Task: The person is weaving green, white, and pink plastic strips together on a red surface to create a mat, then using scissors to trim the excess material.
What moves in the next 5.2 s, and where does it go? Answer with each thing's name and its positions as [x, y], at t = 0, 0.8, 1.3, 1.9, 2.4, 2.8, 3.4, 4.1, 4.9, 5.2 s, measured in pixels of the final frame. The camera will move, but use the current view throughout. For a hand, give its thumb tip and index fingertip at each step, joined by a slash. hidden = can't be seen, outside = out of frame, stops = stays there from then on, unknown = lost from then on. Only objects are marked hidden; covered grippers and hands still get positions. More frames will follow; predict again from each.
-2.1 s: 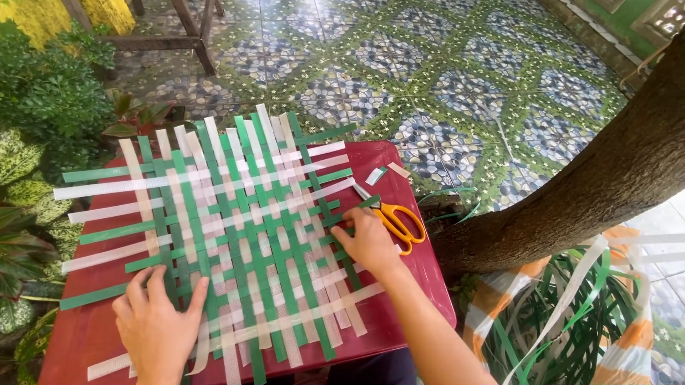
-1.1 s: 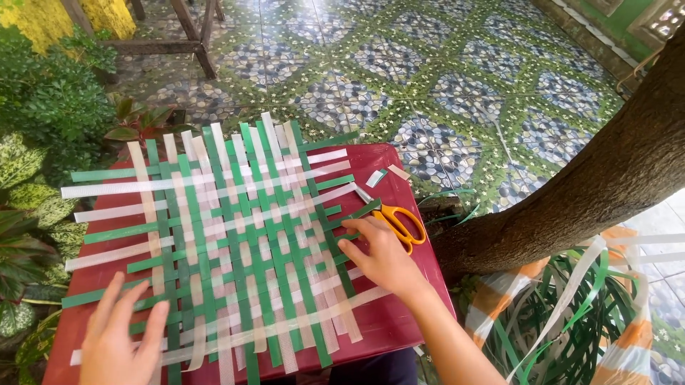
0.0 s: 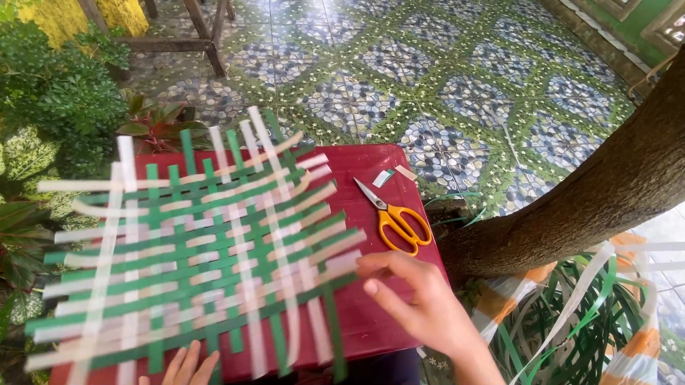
green and white woven mat: [198, 257] [194, 251] [203, 245] [196, 243] [207, 249] [211, 252] [214, 262] stops
left hand: [230, 379]/[224, 352] [273, 384]/[249, 345] unknown
right hand: [365, 286]/[358, 268] [347, 232]/[350, 220] [359, 219]/[343, 223] [371, 221]/[344, 224] [345, 253]/[335, 257] [340, 297]/[341, 296] [344, 327]/[339, 324] [317, 230]/[326, 244] [317, 230]/[320, 235] [323, 232]/[325, 238]

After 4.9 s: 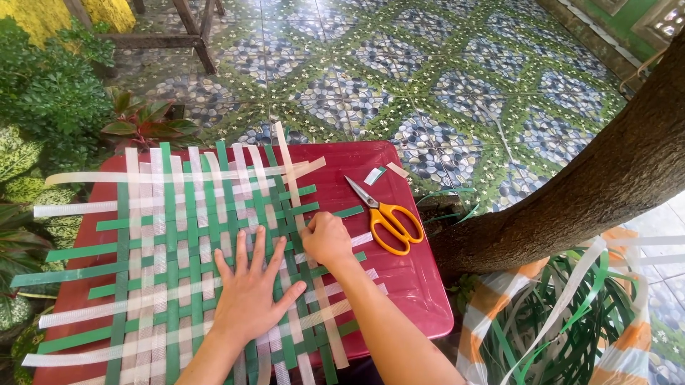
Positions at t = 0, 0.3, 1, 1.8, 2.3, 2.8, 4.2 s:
white plastic strip: [567, 295] [567, 295] [567, 295] [556, 296] [640, 296] outside [379, 316]
left hand: [304, 283]/[284, 237] [304, 281]/[284, 236] [302, 282]/[285, 237] [302, 281]/[284, 235] [302, 280]/[284, 236] [298, 275]/[279, 236] [306, 344]/[300, 326]
right hand: [307, 230]/[310, 235] [313, 233]/[314, 238] [492, 242]/[463, 249] [501, 349]/[495, 353] [600, 331]/[577, 358] outside/[655, 328] [400, 232]/[409, 212]

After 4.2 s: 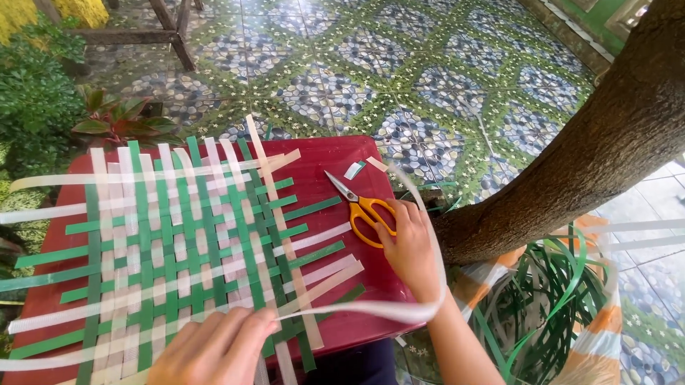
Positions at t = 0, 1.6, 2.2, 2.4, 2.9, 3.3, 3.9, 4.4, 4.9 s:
orange-handled scissors: [367, 213] [398, 349] [412, 331] [400, 337] [376, 354] [375, 359] [381, 352] [381, 313] [408, 275]
white plastic strip: [353, 308] [303, 312] [307, 295] [311, 296] [229, 339] [204, 338] [222, 326] [215, 292] [168, 244]
left hand: [278, 337]/[272, 320] [272, 325]/[297, 304] [294, 302]/[322, 283] [309, 299]/[306, 296] [353, 314]/[352, 325] [337, 321]/[322, 342] [371, 300]/[358, 319] [362, 259]/[346, 285] [275, 310]/[306, 292]
right hand: [376, 226]/[385, 205] [384, 384]/outside [421, 361]/[389, 358] [392, 376]/[377, 366] [386, 351]/[363, 349] [351, 364]/[357, 381] [374, 378]/outside [364, 325]/[374, 369] [406, 287]/[430, 303]

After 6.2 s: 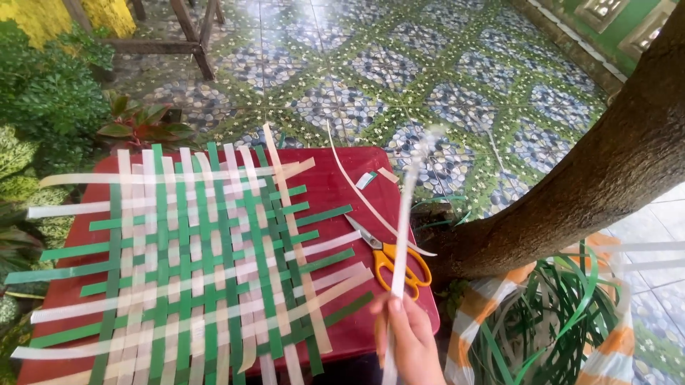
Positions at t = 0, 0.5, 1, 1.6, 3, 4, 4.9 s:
white plastic strip: [400, 267] [391, 271] [392, 268] [390, 268] [387, 265] [390, 269] [307, 193]
right hand: [393, 297]/[370, 308] [382, 296]/[371, 311] [391, 296]/[370, 312] [394, 301]/[371, 317] [390, 298]/[368, 318] [392, 300]/[376, 324] [308, 192]/[305, 192]

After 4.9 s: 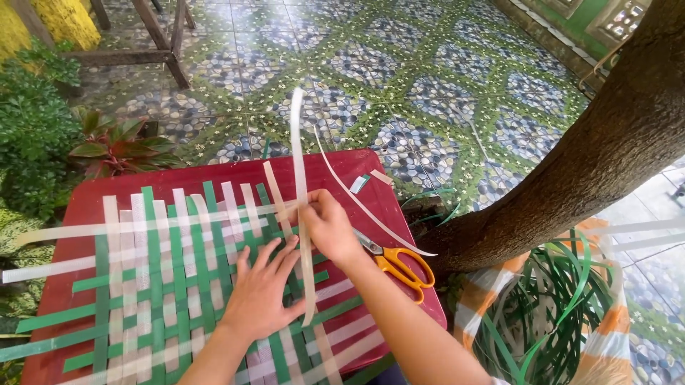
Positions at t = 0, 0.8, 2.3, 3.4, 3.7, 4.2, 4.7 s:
green and white woven mat: [195, 299] [203, 299] [208, 305] stops
white plastic strip: [303, 209] [310, 210] [311, 214] [309, 216] [312, 217] [312, 220] [303, 221]
left hand: [315, 295]/[299, 251] [249, 246]/[213, 211] [216, 240]/[162, 219] [259, 237]/[262, 225] [295, 230]/[287, 203] [291, 223]/[294, 209] [292, 223]/[292, 205]
right hand: [304, 207]/[301, 207] [311, 214]/[308, 217] [312, 212]/[310, 218] [312, 214]/[307, 217] [313, 217]/[315, 202] [311, 221]/[315, 203] [303, 226]/[300, 208]

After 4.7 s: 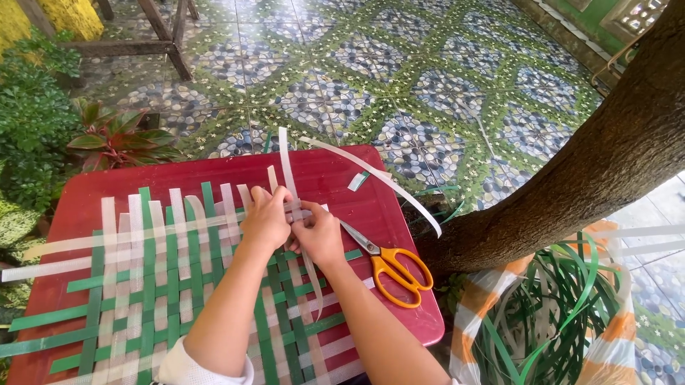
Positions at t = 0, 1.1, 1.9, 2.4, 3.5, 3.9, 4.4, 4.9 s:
white plastic strip: [298, 219] [305, 214] [298, 220] [295, 224] [304, 232] [304, 233] [306, 239] [314, 261]
left hand: [287, 221]/[287, 202] [303, 242]/[289, 222] [303, 233]/[293, 215] [311, 242]/[297, 212] [293, 231]/[293, 214] [279, 237]/[289, 204] [284, 234]/[291, 212] [283, 233]/[291, 206]
right hand: [297, 225]/[295, 206] [323, 235]/[318, 221] [314, 241]/[308, 232] [302, 274]/[316, 240] [334, 278]/[332, 280] [332, 279]/[329, 282] [339, 284]/[339, 291] [337, 309]/[340, 318]

